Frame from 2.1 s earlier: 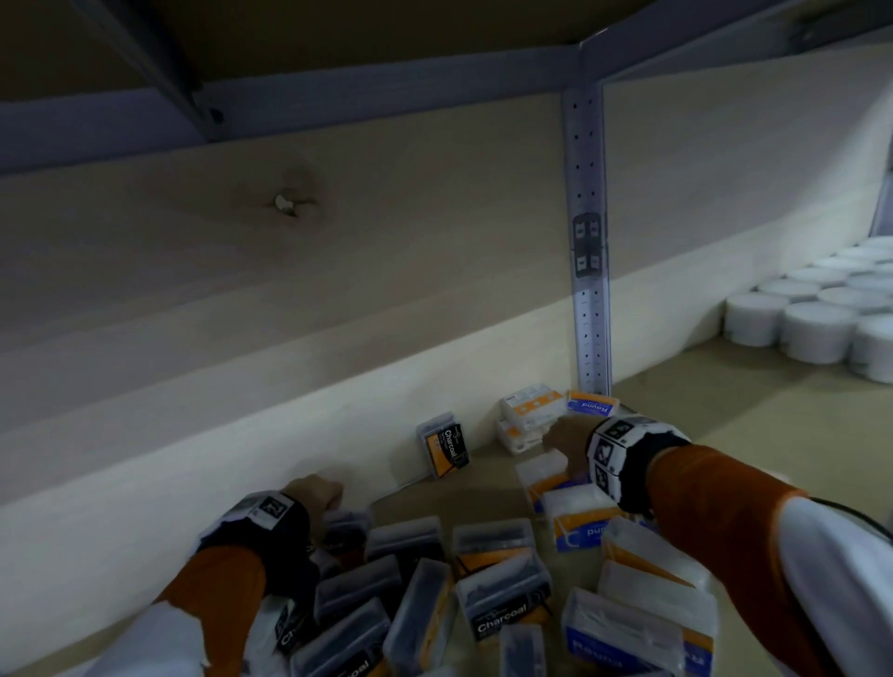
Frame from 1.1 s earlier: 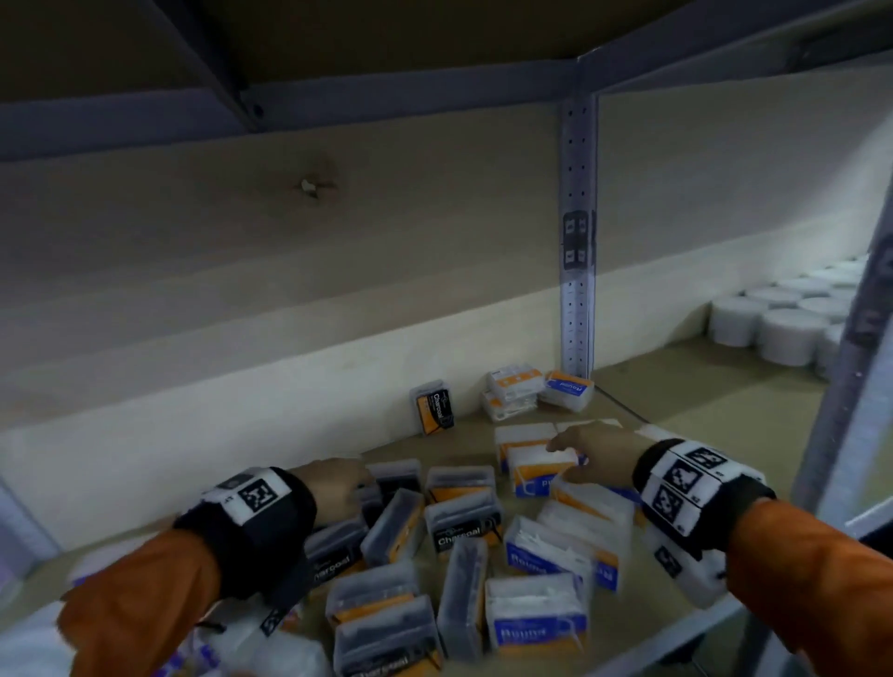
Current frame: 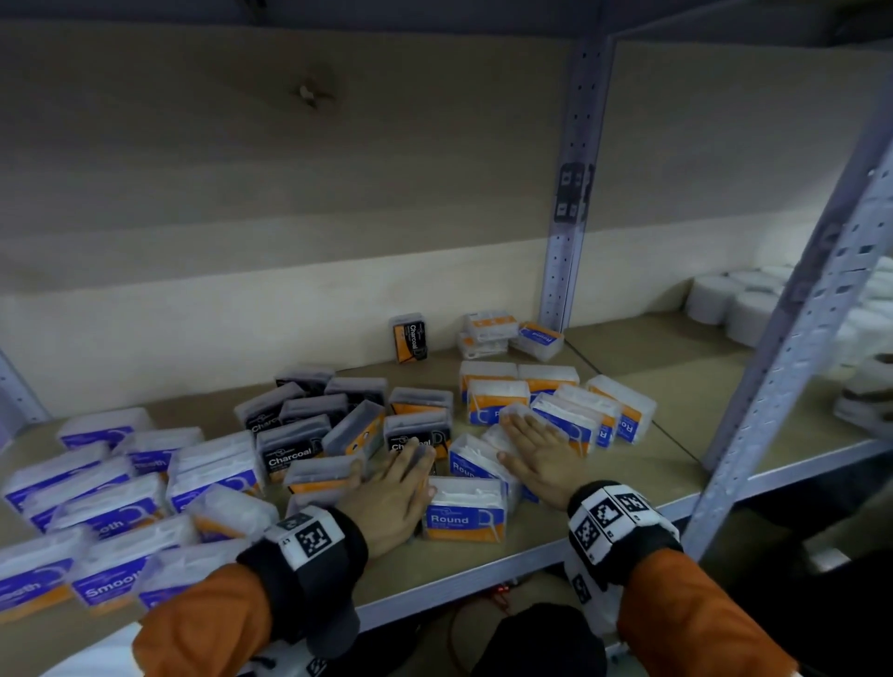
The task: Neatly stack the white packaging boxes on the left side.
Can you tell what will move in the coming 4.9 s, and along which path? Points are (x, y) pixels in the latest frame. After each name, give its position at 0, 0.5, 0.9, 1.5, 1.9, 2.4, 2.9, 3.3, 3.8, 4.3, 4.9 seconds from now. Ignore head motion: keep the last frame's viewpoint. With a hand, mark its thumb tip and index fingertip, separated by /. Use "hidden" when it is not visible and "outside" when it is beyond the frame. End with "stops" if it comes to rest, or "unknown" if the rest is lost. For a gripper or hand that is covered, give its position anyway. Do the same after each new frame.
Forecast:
right hand: (499, 452)/(503, 413) (498, 453)/(502, 415) (497, 454)/(502, 417) (496, 453)/(502, 416) (495, 455)/(500, 416) (516, 401)/(520, 390) (577, 322)/(570, 304) (605, 299)/(589, 278) unknown

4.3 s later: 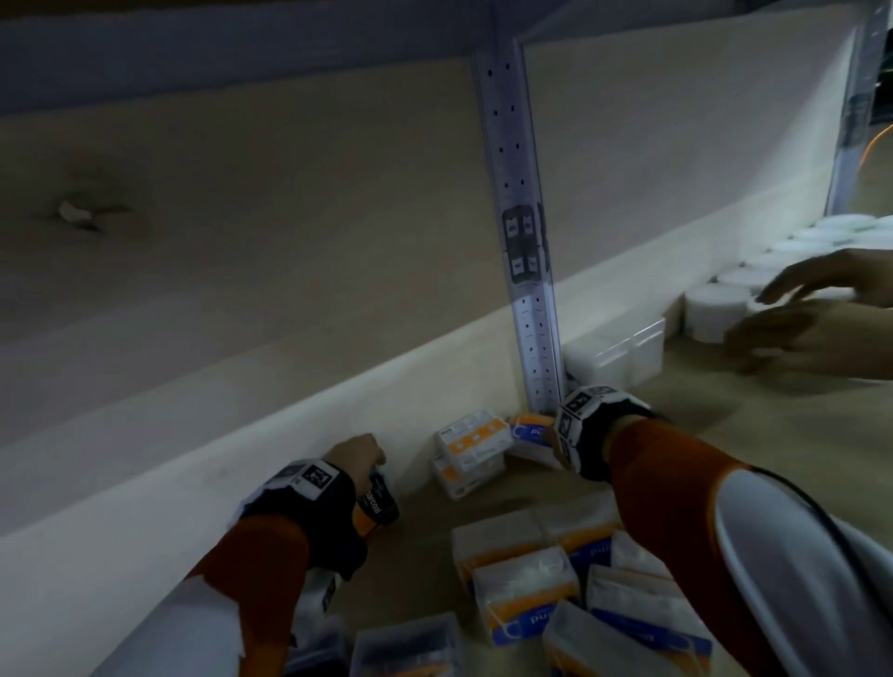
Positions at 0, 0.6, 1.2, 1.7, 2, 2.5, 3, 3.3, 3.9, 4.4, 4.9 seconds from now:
black Charcoal floss pick box: (375, 504) (364, 517) (364, 520) (343, 533) (344, 562) (335, 583) (331, 594) stops
blue Round floss pick box: (533, 438) (549, 452) (560, 463) (569, 471) (567, 476) (595, 481) (597, 484) hidden hidden hidden hidden
purple Smooth floss pick box: (473, 438) (473, 438) (473, 438) (473, 438) (473, 438) (473, 438) (473, 438) (473, 438) (461, 443) (460, 441) (476, 461)
left hand: (368, 462)/(386, 442) (350, 477)/(371, 468) (355, 488)/(374, 456) (325, 537)/(332, 496) (308, 579)/(320, 537) (286, 607)/(303, 564) (299, 604)/(312, 572) (344, 575)/(335, 566) (341, 576)/(347, 568) (332, 588)/(339, 571) (334, 588)/(341, 569)
right hand: (572, 460)/(564, 431) (592, 456)/(585, 438) unknown

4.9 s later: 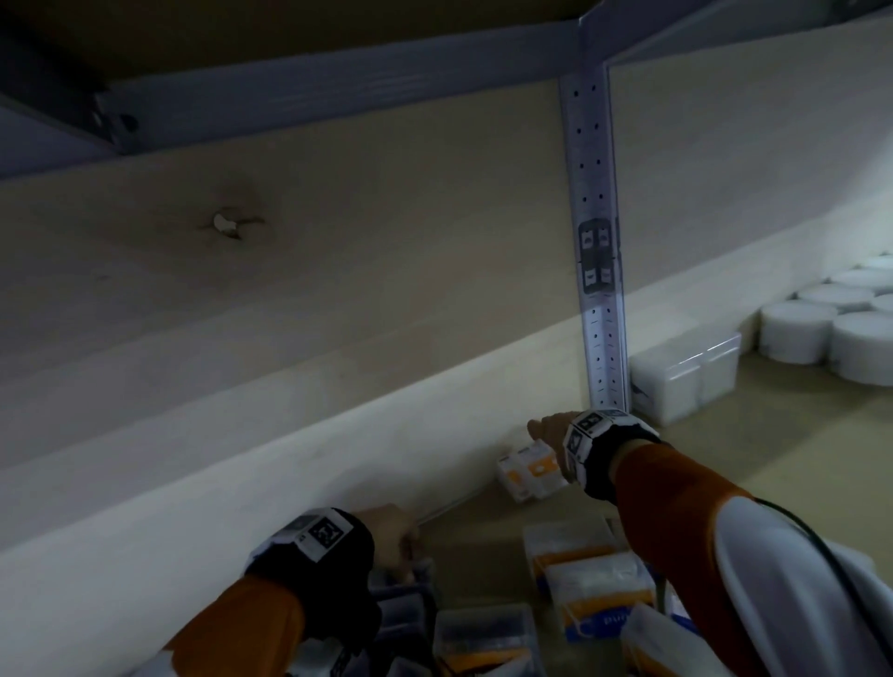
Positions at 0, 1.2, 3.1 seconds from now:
purple Smooth floss pick box: (541, 466) (602, 450) (569, 486)
blue Round floss pick box: (513, 480) (546, 467) (473, 514)
left hand: (410, 572)/(414, 556) (527, 485)/(511, 470) (466, 497)/(465, 465)
right hand: (564, 467)/(528, 414) (623, 475)/(614, 436) (577, 449)/(573, 435)

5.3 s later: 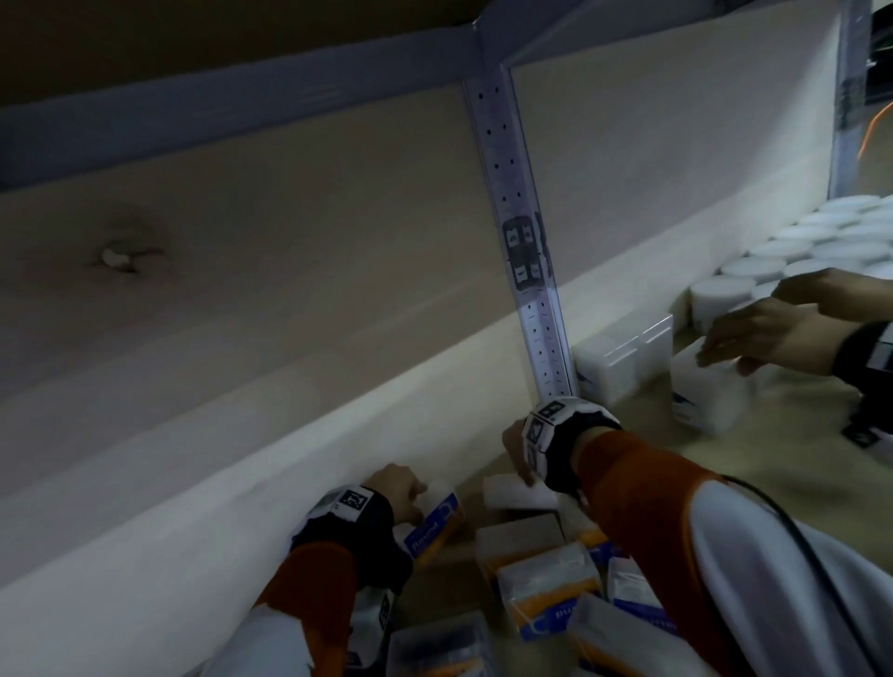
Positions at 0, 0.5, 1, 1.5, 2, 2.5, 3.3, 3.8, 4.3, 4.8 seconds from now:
purple Smooth floss pick box: hidden hidden (530, 445) (548, 442) (557, 479) outside outside outside outside outside
blue Round floss pick box: (431, 523) (431, 526) (450, 526) (479, 519) (488, 538) hidden hidden hidden hidden hidden
left hand: (421, 510)/(420, 474) (421, 514)/(414, 489) (446, 520)/(443, 479) (472, 514)/(472, 473) (470, 562)/(477, 529) outside outside outside outside outside

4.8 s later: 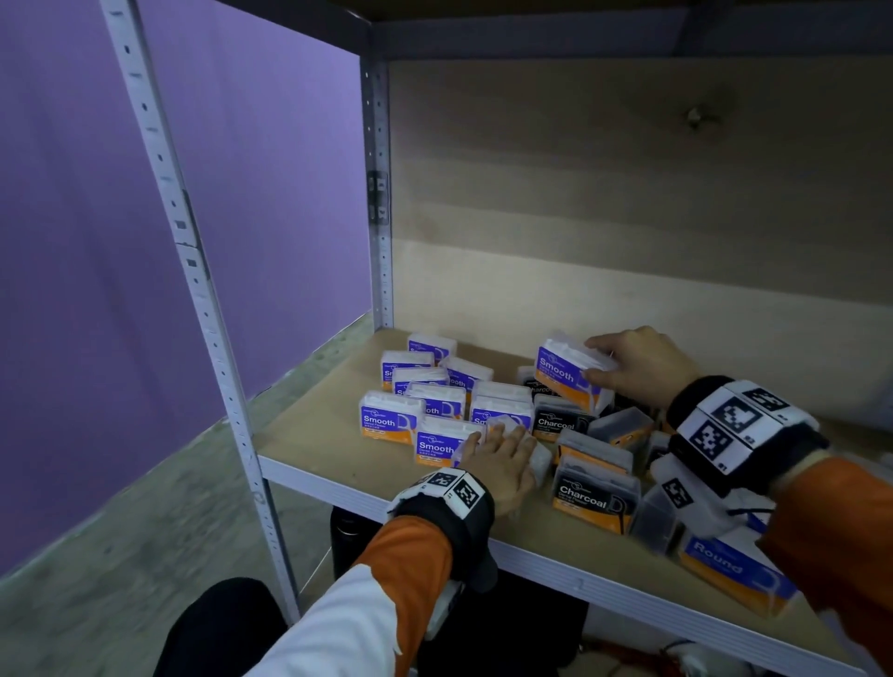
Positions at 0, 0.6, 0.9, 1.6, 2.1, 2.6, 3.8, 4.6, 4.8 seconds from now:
purple Smooth floss pick box: (572, 374) (536, 346) (508, 339) (488, 340) (487, 343) (485, 346) (457, 340) (455, 338) (452, 332)
left hand: (528, 465)/(529, 431) (529, 465)/(530, 431) (529, 467)/(529, 432) (533, 475)/(530, 436) (489, 386)/(498, 378) (427, 338)/(447, 327) (410, 342)/(424, 331) (406, 338)/(421, 328) (407, 346)/(416, 337)
right hand: (581, 371)/(585, 339) (544, 344)/(548, 319) (517, 339)/(525, 323) (492, 341)/(492, 318) (492, 348)/(492, 332) (497, 359)/(494, 357) (475, 358)/(474, 345) (469, 352)/(471, 339) (466, 356)/(465, 348)

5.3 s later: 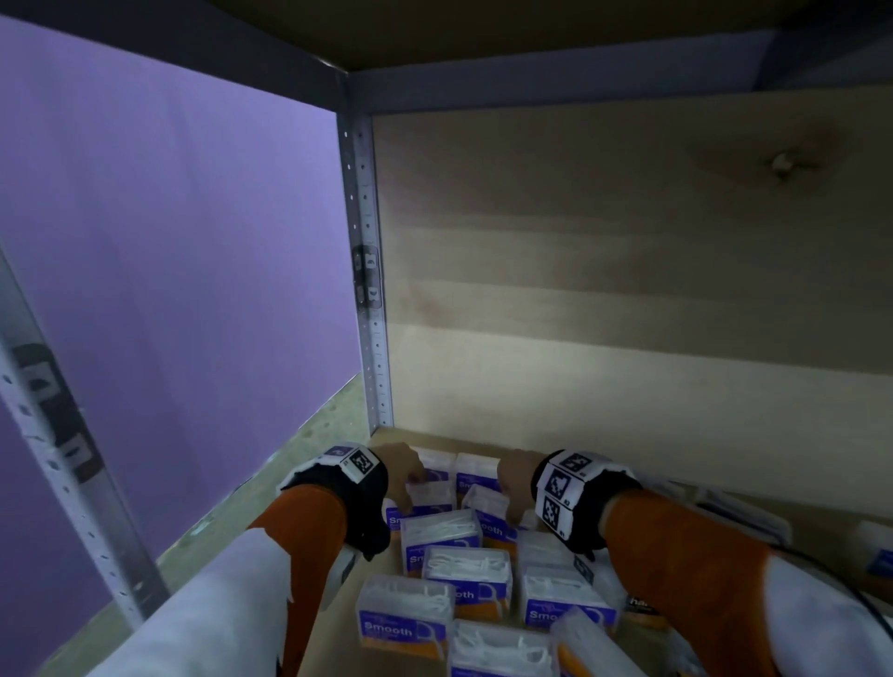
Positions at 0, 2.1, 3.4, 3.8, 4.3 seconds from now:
purple Smooth floss pick box: (491, 514) (482, 498) stops
left hand: (412, 505)/(423, 477) (401, 494)/(424, 437) (410, 483)/(423, 447) (407, 515)/(418, 489) (423, 532)/(425, 506)
right hand: (504, 511)/(501, 480) (498, 499)/(493, 463) (512, 499)/(517, 468) (549, 542)/(536, 505) (569, 544)/(576, 552)

